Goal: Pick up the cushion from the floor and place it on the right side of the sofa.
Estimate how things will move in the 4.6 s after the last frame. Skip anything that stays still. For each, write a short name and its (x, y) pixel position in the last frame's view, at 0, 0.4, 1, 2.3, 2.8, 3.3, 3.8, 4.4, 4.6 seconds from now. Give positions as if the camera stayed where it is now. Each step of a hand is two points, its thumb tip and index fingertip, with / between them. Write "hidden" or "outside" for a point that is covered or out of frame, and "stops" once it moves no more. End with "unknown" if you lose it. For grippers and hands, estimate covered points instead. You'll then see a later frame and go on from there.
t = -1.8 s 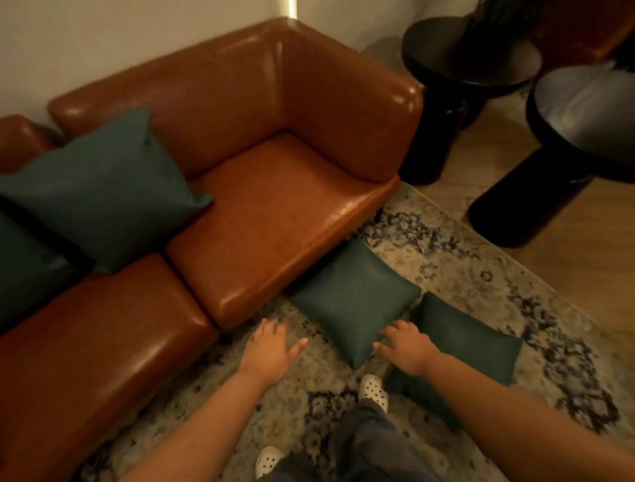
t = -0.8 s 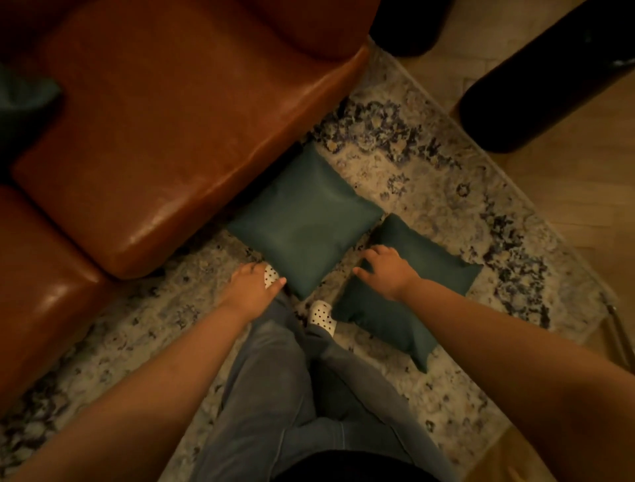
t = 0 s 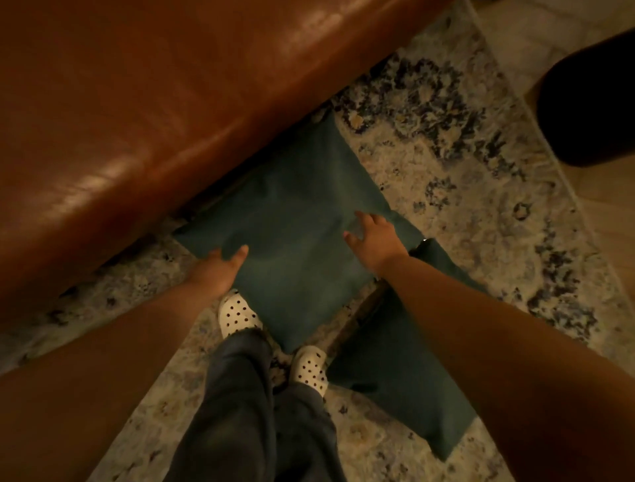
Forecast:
teal square cushion: (298, 237) (294, 235) (299, 236) (213, 372) hidden hidden hidden hidden hidden
left hand: (245, 245)/(224, 248) (224, 220)/(228, 256) (210, 229)/(216, 255) unknown
right hand: (344, 230)/(358, 208) (334, 194)/(361, 173) (332, 189)/(360, 171) unknown

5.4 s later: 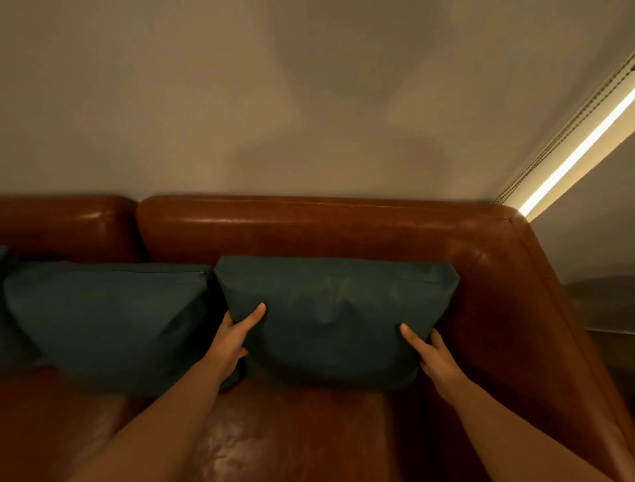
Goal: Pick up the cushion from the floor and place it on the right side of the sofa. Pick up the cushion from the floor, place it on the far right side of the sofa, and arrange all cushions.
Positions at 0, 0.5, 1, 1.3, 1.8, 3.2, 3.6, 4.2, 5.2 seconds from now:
teal square cushion: (335, 320) (332, 316) (312, 314) (314, 315) (300, 316) stops
left hand: (266, 302)/(254, 293) (263, 296)/(250, 288) (242, 285)/(221, 292) (233, 300)/(210, 313) (212, 343)/(171, 308) outside outside outside outside
right hand: (402, 325)/(412, 315) (398, 318)/(405, 309) (366, 311)/(383, 311) (367, 314)/(402, 312) (335, 336)/(385, 294) outside unknown

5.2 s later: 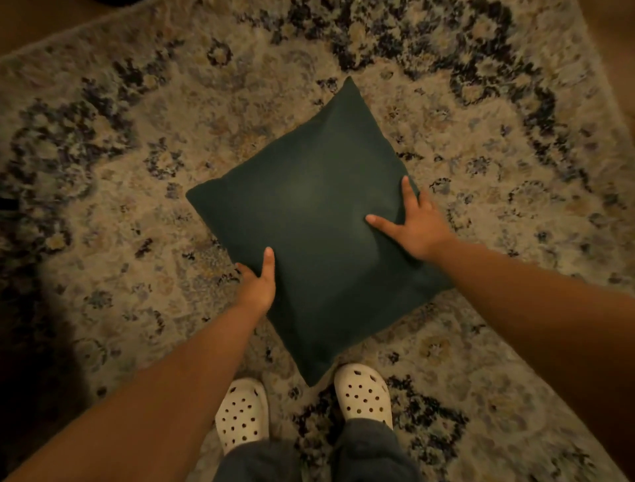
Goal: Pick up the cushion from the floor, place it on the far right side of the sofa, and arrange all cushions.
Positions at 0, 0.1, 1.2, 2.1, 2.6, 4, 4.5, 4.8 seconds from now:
teal square cushion: (322, 229) (325, 226) (227, 242) hidden hidden hidden hidden hidden
left hand: (268, 247)/(239, 260) (265, 238)/(232, 250) outside/(38, 251) unknown
right hand: (367, 217)/(406, 177) (365, 214)/(405, 169) (294, 236)/(332, 191) unknown

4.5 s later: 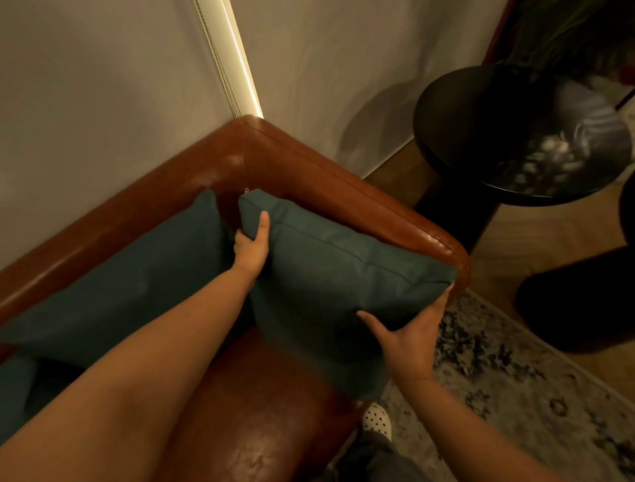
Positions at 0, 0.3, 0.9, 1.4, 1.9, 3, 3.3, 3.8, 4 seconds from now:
left hand: (265, 211)/(243, 229) (289, 211)/(246, 214) (293, 201)/(285, 212) (261, 192)/(260, 211) (235, 223)/(236, 224) (281, 327)/(275, 336) (282, 324)/(275, 332) (291, 338)/(287, 348) (291, 335)/(287, 346)
right hand: (359, 312)/(447, 274) (342, 295)/(374, 240) (325, 321)/(340, 244) (315, 312)/(320, 243) (321, 306)/(319, 252) (275, 275)/(265, 233) (274, 271)/(263, 232) (266, 271)/(258, 223) (263, 266)/(258, 221)

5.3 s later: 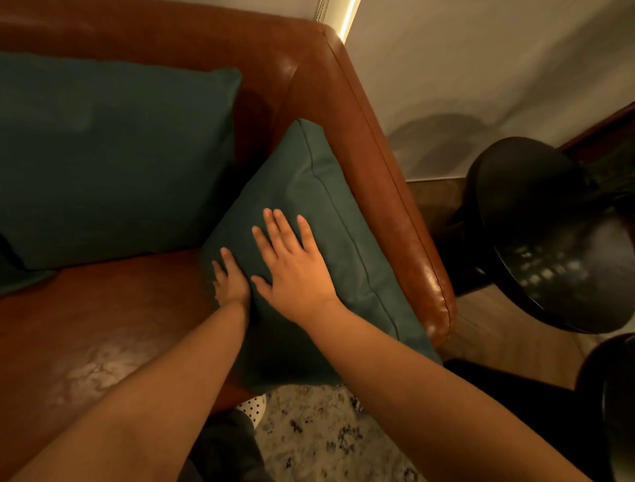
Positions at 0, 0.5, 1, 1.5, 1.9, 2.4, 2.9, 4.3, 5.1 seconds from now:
teal square cushion: (109, 159) (109, 159) (109, 159) (109, 159) (109, 159) (115, 154) (118, 157) (142, 165) (170, 166)
teal square cushion: (308, 268) (313, 267) (307, 274) (286, 251) stops
left hand: (218, 247)/(213, 257) (224, 249)/(218, 257) (193, 241)/(202, 255) (83, 217)/(50, 205) (4, 131)/outside outside (39, 71)/(28, 49) outside outside
right hand: (254, 271)/(259, 220) (257, 269)/(262, 217) (240, 274)/(245, 221) (153, 230)/(158, 189) (155, 132)/(219, 126) (160, 97)/(216, 96) (96, 79)/(104, 54) (168, 90)/(180, 68) (7, 188)/(22, 150)

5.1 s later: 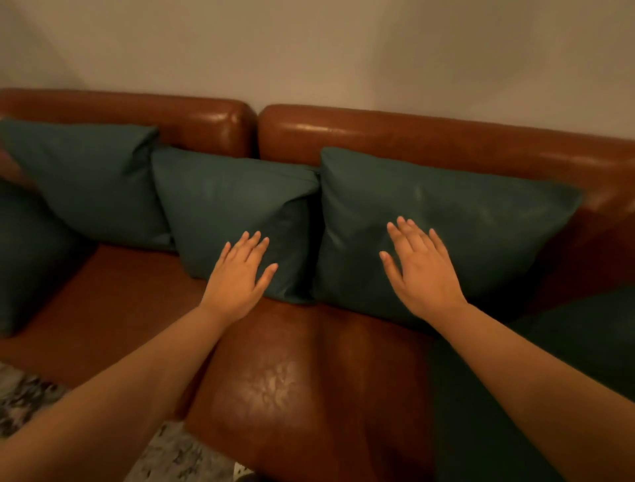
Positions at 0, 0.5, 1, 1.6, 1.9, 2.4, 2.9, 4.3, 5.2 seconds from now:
teal square cushion: (238, 219) (238, 219) (235, 213) (238, 212) (232, 209) (242, 210) (238, 214) (201, 234) (201, 234)
left hand: (274, 265)/(265, 239) (200, 213)/(194, 193) (224, 186)/(229, 172) (198, 165)/(201, 160) (168, 200)/(155, 197) (180, 217)/(175, 216) (177, 224)/(170, 223) outside outside
right hand: (385, 252)/(392, 225) (261, 226)/(273, 206) (236, 191)/(253, 173) (253, 187)/(272, 173) (233, 226)/(235, 201) (243, 229)/(244, 202) (236, 232)/(243, 206) outside outside

